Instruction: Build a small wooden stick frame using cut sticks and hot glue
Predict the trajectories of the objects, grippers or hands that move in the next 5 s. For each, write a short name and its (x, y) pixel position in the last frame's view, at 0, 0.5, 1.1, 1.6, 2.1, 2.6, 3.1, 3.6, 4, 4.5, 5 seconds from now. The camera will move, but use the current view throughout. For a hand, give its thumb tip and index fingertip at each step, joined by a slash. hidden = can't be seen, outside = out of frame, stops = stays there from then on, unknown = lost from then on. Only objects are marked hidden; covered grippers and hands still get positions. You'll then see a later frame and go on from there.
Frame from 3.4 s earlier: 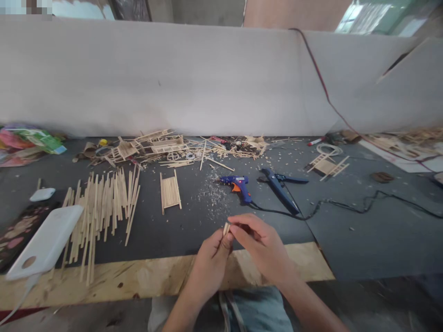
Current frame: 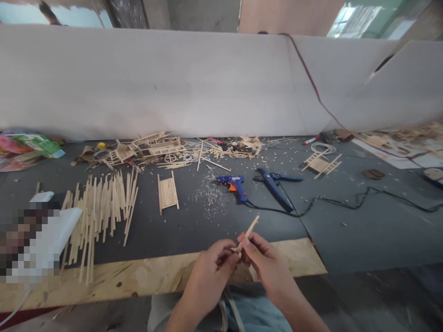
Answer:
short wooden stick: (244, 238) (246, 233) (234, 227) (220, 213) (213, 205) (210, 204) (212, 204) (217, 215) (218, 222) (221, 226) (218, 225)
short wooden stick: (248, 232) (251, 229) (239, 220) (218, 208) (211, 200) (213, 200) (214, 200) (220, 210) (221, 215) (224, 219) (220, 219)
left hand: (238, 254)/(244, 253) (239, 259)/(247, 250) (228, 248)/(234, 246) (215, 231)/(217, 220) (210, 226)/(215, 214) (206, 219)/(210, 216) (209, 227)/(213, 219) (209, 242)/(218, 233) (213, 250)/(220, 240) (210, 233)/(213, 223) (225, 232)/(230, 225)
right hand: (243, 239)/(237, 243) (244, 231)/(240, 235) (231, 230)/(226, 229) (214, 212)/(212, 215) (207, 201)/(206, 203) (207, 201)/(204, 203) (210, 199)/(207, 200) (217, 210)/(214, 210) (219, 219)/(214, 217) (223, 223)/(218, 223) (218, 223)/(213, 224)

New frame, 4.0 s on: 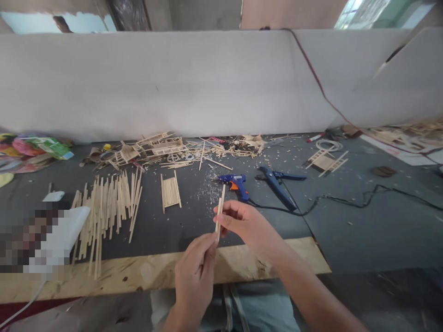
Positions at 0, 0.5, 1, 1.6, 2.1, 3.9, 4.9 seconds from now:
blue cutting pliers: (278, 184) (278, 184) (278, 184) (278, 184) (278, 184) (275, 181) (241, 198)
short wooden stick: (218, 219) (221, 224) (218, 223) (220, 232) (222, 232) (211, 217) (214, 218)
short wooden stick: (221, 213) (224, 217) (221, 217) (222, 224) (224, 223) (213, 211) (216, 213)
left hand: (213, 247)/(220, 237) (210, 231)/(214, 221) (225, 230)/(230, 223) (227, 233)/(236, 233) (230, 235)/(237, 235) (216, 218)/(220, 222) (217, 219)/(222, 225)
right hand: (218, 216)/(214, 215) (222, 221)/(218, 221) (218, 220)/(214, 222) (220, 225)/(216, 227) (221, 226)/(217, 224) (284, 187)/(284, 181) (255, 210)/(249, 209)

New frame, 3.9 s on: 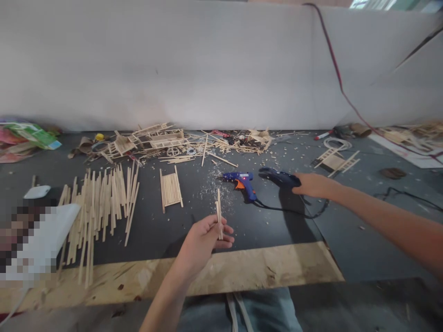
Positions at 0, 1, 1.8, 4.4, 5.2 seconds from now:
blue cutting pliers: (284, 180) (252, 201) (250, 212) (294, 177) (284, 182)
short wooden stick: (219, 220) (221, 223) (223, 221) (151, 207) (151, 207)
short wooden stick: (220, 214) (223, 217) (225, 213) (158, 208) (158, 208)
long wooden stick: (132, 214) (132, 214) (132, 214) (136, 214) (155, 203)
left hand: (225, 222)/(228, 226) (227, 224)/(231, 230) (224, 226)/(230, 233) (139, 217)/(132, 221) (156, 210)/(156, 216)
right hand: (293, 187)/(292, 180) (270, 215)/(261, 213) (268, 223)/(270, 224) (295, 187)/(305, 188) (285, 192)/(289, 193)

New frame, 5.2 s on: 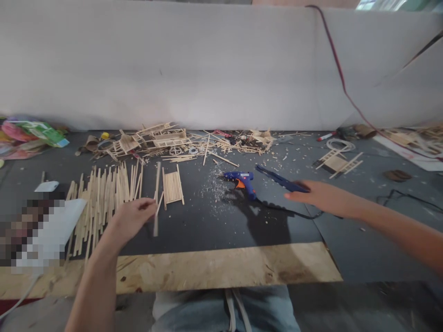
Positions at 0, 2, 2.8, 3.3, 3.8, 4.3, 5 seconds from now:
blue cutting pliers: (284, 182) (293, 175) (296, 185) (302, 192) stops
short wooden stick: (154, 204) (154, 204) (203, 224) (234, 236) (235, 240) (220, 233) (244, 244)
long wooden stick: (157, 199) (205, 211) (158, 188) (232, 213) (248, 243) (187, 244) (274, 237)
left hand: (159, 206)/(158, 212) (194, 227)/(199, 235) (155, 202)/(155, 206) (231, 242)/(234, 253) (225, 252)/(237, 269) (224, 242)/(231, 229) (244, 262)/(250, 267)
right hand: (284, 192)/(289, 192) (292, 184)/(303, 182) (290, 185)/(293, 175) (231, 234)/(220, 234) (247, 219)/(239, 228) (240, 231)/(234, 230) (245, 249)/(240, 254)

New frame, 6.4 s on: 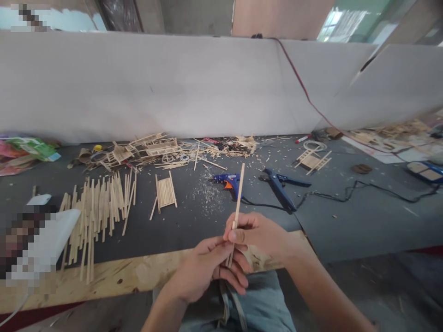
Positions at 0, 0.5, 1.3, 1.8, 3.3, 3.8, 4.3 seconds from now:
blue cutting pliers: (280, 187) (280, 187) (280, 187) (280, 187) hidden (236, 190) (235, 196)
short wooden stick: (231, 243) (225, 227) (226, 229) (225, 229) (212, 204) stops
long wooden stick: (237, 214) (231, 197) (226, 203) (225, 204) (213, 185) (218, 185) (220, 187)
left hand: (233, 240)/(245, 253) (228, 232)/(238, 243) (231, 227)/(242, 234) (230, 227)/(241, 233) (217, 201)/(220, 209) (217, 206)/(222, 213) (217, 207)/(221, 217)
right hand: (229, 235)/(229, 241) (223, 222)/(221, 226) (223, 218)/(220, 221) (221, 218)/(217, 220) unknown

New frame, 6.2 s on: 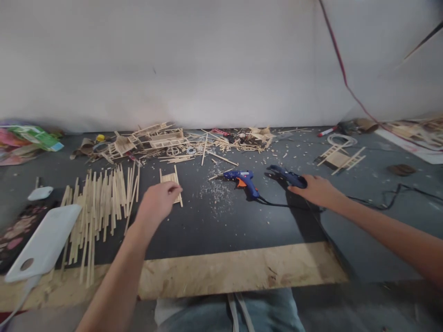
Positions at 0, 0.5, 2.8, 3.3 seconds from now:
left hand: (180, 189)/(180, 191) (214, 181)/(212, 182) unknown

